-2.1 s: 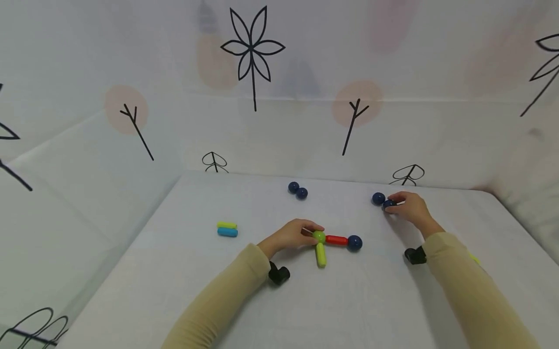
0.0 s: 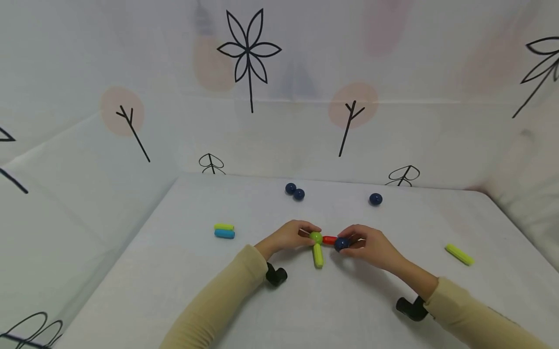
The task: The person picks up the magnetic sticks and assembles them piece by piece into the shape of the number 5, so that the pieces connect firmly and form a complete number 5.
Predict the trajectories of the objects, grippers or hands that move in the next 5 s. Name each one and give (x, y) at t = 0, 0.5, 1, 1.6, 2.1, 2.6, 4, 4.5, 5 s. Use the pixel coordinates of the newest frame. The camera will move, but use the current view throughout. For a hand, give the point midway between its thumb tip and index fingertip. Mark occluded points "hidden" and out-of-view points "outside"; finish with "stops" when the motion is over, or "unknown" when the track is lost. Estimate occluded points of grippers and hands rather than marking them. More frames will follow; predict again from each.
dark blue magnetic ball: (341, 245) (326, 264) (320, 274) stops
right hand: (348, 247) (332, 266) (330, 274) (335, 260) (350, 245) (354, 242) (359, 243) (397, 238) (445, 242)

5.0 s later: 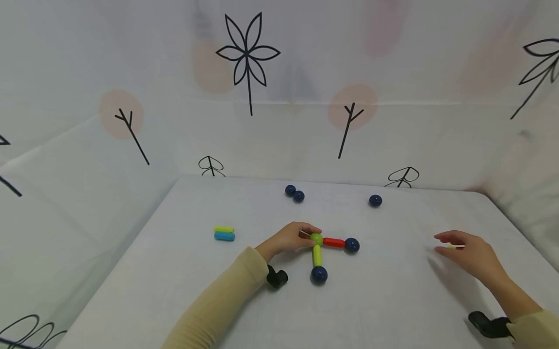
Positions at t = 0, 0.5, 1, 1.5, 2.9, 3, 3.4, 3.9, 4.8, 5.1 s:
long lime green magnetic stick: (458, 254) (458, 253) (447, 256) (403, 259) (343, 273) (341, 274) (340, 276) stops
right hand: (445, 243) (465, 255) (456, 258) (412, 261) (350, 274) (348, 275) (347, 276) (346, 280) (360, 253) (371, 237)

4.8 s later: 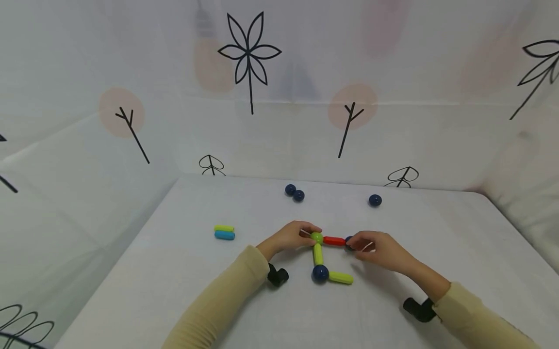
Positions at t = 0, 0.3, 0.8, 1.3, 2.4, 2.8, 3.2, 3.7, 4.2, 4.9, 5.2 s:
dark blue magnetic ball: (375, 201) (375, 201) (375, 201) (375, 201) (373, 206) (372, 219) (371, 241) (363, 269) (361, 279) stops
right hand: (360, 252) (371, 236) (380, 221) (384, 208) (380, 205) (379, 219) (378, 244) (372, 272) (366, 281) (356, 286) (353, 287)

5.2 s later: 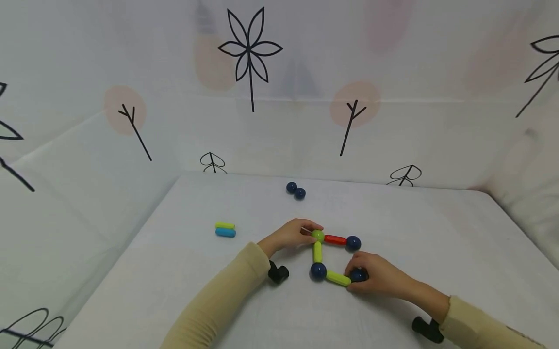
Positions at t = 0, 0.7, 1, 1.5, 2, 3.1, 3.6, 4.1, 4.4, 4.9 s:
left hand: (328, 236) (328, 236) (329, 236) (329, 236) (329, 236) (328, 235) (327, 234) (312, 231) (287, 227) (246, 229)
right hand: (353, 286) (355, 275) (357, 281) (357, 277) (359, 279) (359, 277) (365, 246) (359, 245) (356, 257) (361, 269)

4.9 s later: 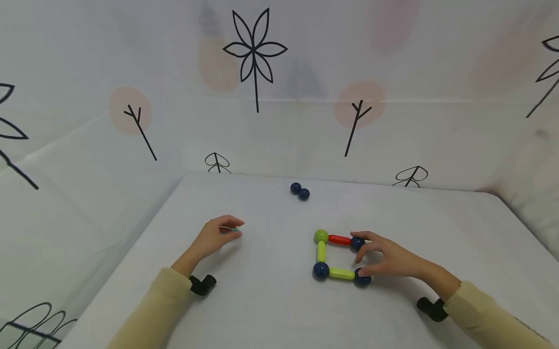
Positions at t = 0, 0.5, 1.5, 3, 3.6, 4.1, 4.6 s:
light blue magnetic stick: (229, 233) (229, 233) (234, 237) (281, 267) (303, 288) (327, 299) (353, 304)
left hand: (250, 230) (232, 232) (237, 238) (289, 269) (312, 288) (335, 299) (362, 302)
right hand: (366, 271) (369, 276) (367, 248) (367, 278) stops

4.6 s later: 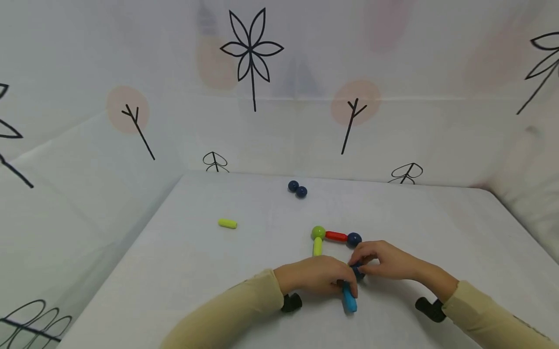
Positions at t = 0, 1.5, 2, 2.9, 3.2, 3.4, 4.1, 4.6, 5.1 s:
light blue magnetic stick: (349, 298) (358, 289) stops
dark blue magnetic ball: (293, 186) (293, 186) (293, 186) (293, 186) (293, 186) (293, 186) (294, 194) (291, 201) (303, 228)
dark blue magnetic ball: (301, 192) (301, 192) (301, 192) (301, 192) (301, 192) (301, 192) (312, 199) (332, 215) (351, 227)
left hand: (358, 295) (348, 273) (320, 241) (302, 194) (297, 189) (298, 186) (305, 194) (304, 201) (315, 231)

